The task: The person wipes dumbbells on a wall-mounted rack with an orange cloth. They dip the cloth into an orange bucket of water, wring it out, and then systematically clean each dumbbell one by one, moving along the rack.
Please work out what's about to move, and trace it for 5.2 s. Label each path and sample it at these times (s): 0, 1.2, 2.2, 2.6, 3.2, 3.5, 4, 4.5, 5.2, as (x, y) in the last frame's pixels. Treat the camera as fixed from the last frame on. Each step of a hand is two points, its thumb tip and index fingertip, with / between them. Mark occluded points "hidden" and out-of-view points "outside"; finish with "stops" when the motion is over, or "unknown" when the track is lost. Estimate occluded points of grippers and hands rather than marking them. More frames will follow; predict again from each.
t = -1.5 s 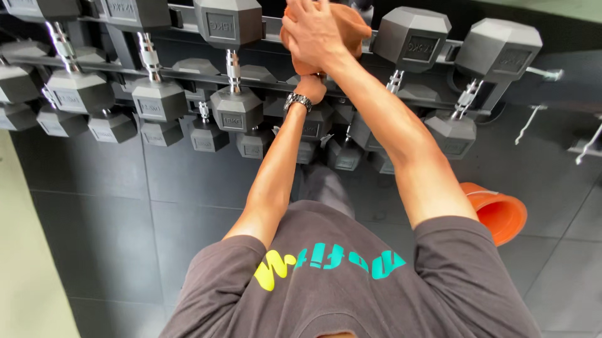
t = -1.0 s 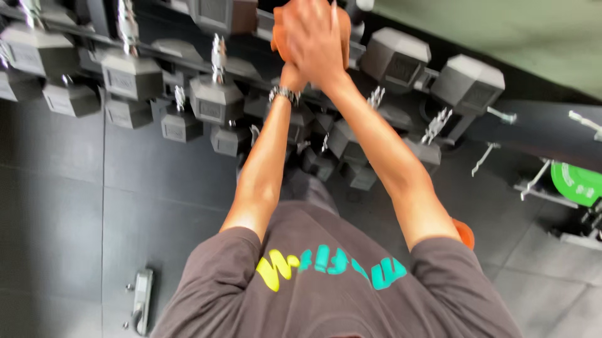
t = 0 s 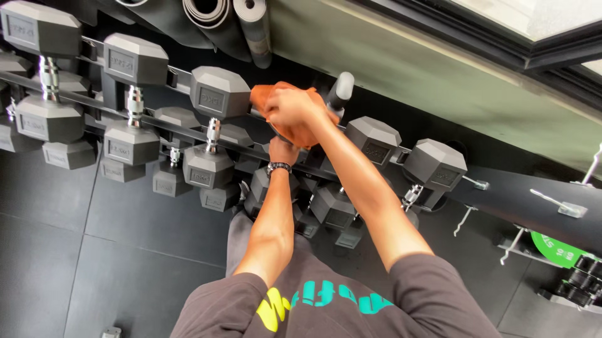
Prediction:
orange cloth: (293, 115) (303, 96) (311, 115) (329, 114) (313, 110) (326, 117) (314, 115) (325, 111) (316, 112)
left hand: (299, 137)/(293, 134) (311, 136)/(300, 125) (308, 131)/(302, 127) (312, 132)/(304, 127) (313, 131)/(307, 128) (314, 131)/(307, 125) (313, 129)/(302, 122) (313, 131)/(307, 124) (312, 128)/(302, 110)
right hand: (274, 115)/(269, 111) (284, 127)/(287, 119) (287, 96)/(281, 102) (323, 120)/(326, 104) (293, 92)/(287, 97) (326, 101)/(322, 90) (279, 102)/(280, 101) (331, 98)/(331, 89) (269, 123)/(273, 121)

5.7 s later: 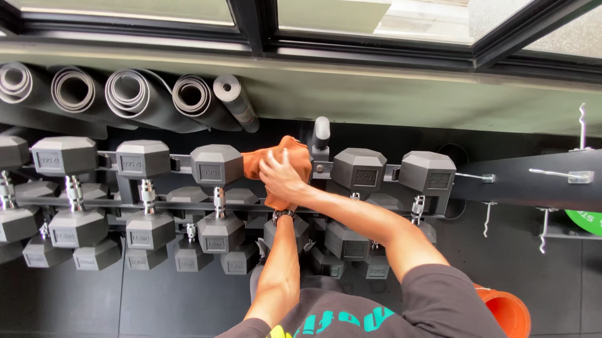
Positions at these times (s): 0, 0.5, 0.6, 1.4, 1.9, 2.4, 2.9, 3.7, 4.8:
orange cloth: (280, 167) (279, 167) (282, 164) (283, 164) (286, 158) (286, 164) (308, 188) (317, 231) (315, 229)
left hand: (299, 179)/(284, 167) (296, 179)/(280, 167) (297, 180)/(281, 168) (297, 181)/(282, 167) (297, 175)/(284, 161) (299, 180)/(293, 175) (294, 200)/(286, 196) (304, 237)/(304, 230) (311, 235)/(307, 221)
right hand: (269, 183)/(267, 169) (273, 188)/(269, 174) (270, 183)/(267, 171) (262, 175)/(265, 171) (280, 185)/(273, 163) (281, 148)/(279, 143) (305, 212)/(306, 209) (300, 239)/(304, 226) (312, 248)/(312, 235)

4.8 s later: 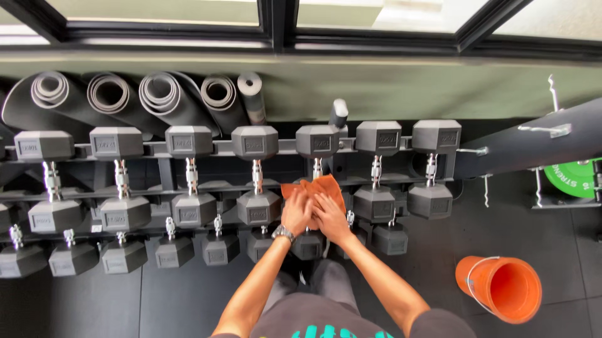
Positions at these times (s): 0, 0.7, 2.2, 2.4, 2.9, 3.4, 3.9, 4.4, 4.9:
orange cloth: (314, 195) (291, 193) (287, 200) (275, 195) (267, 193) (273, 195) (273, 198) stops
left hand: (311, 200)/(306, 189) (296, 202)/(288, 186) (270, 193)/(271, 187) (273, 201)/(265, 190) (270, 201)/(261, 192) (272, 202)/(267, 190) (270, 188)/(267, 186) (252, 204)/(259, 195) (288, 215)/(275, 199)
right hand: (313, 214)/(311, 201) (300, 205)/(298, 192) (279, 205)/(293, 193) (284, 183)/(285, 181) (276, 182)/(277, 179) (276, 182)/(278, 181) (275, 188)/(274, 186) (250, 214)/(251, 206) (296, 203)/(305, 193)

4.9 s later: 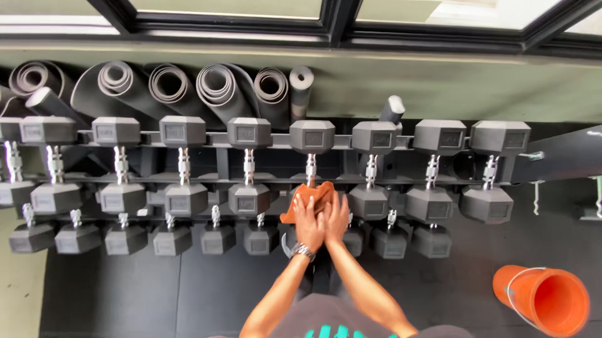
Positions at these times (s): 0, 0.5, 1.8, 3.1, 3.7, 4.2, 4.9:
orange cloth: (308, 201) (320, 202) (319, 198) (304, 145) (300, 148) (316, 161) (318, 166)
left hand: (322, 217)/(310, 199) (324, 211)/(328, 198) (292, 207)/(311, 197) (278, 150)/(270, 148) (281, 129)/(278, 123) (307, 135)/(309, 129) (333, 140)/(331, 141)
right hand: (330, 205)/(339, 195) (335, 214)/(322, 196) (330, 186)/(333, 182) (312, 148)/(318, 142) (283, 127)/(282, 128) (308, 135)/(305, 135) (336, 138)/(331, 133)

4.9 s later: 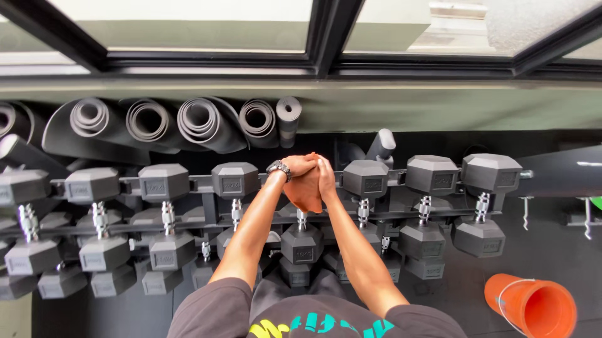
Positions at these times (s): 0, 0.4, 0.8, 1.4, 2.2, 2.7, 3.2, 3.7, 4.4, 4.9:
orange cloth: (304, 188) (306, 179) (305, 182) (307, 173) (311, 165) (302, 184) (300, 165) (246, 162) (255, 200) (243, 167)
left hand: (318, 162)/(315, 162) (297, 163)/(296, 157) (286, 158)/(290, 155) (318, 170)/(316, 164) (309, 175)/(309, 162) (295, 181)/(290, 167) (291, 182)/(286, 172) (254, 171)/(244, 162) (255, 164)/(256, 165) (250, 174)/(239, 162)
right hand: (320, 160)/(315, 154) (310, 169)/(315, 160) (289, 159)/(287, 161) (325, 172)/(323, 163) (312, 182)/(324, 166) (302, 183)/(309, 165) (303, 191)/(309, 175) (266, 174)/(261, 163) (257, 163)/(255, 157) (252, 180)/(255, 164)

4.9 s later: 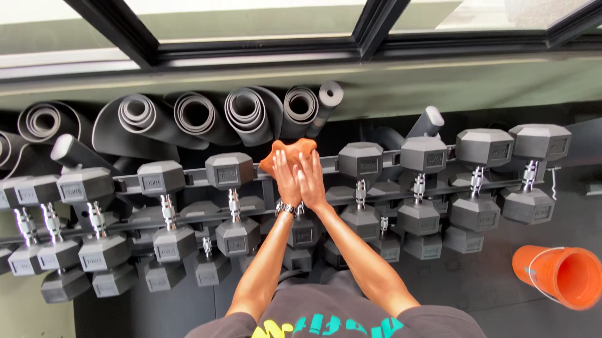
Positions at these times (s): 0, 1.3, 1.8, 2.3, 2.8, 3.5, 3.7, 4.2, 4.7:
orange cloth: (290, 158) (299, 169) (297, 181) (297, 170) (298, 179) (295, 155) (289, 164) (295, 217) (289, 212)
left hand: (297, 165)/(285, 152) (286, 153)/(281, 145) (305, 161)/(305, 161) (292, 150)/(295, 146) (281, 156)/(287, 153) (291, 154)/(270, 149) (282, 153)/(269, 151) (291, 221)/(280, 209) (294, 209)/(290, 201)
right hand: (301, 171)/(303, 154) (295, 140)/(289, 146) (317, 160)/(314, 149) (296, 162)/(303, 146) (282, 159)/(290, 157) (303, 159)/(315, 146) (305, 152)/(304, 147) (305, 228)/(307, 212) (294, 211)/(295, 201)

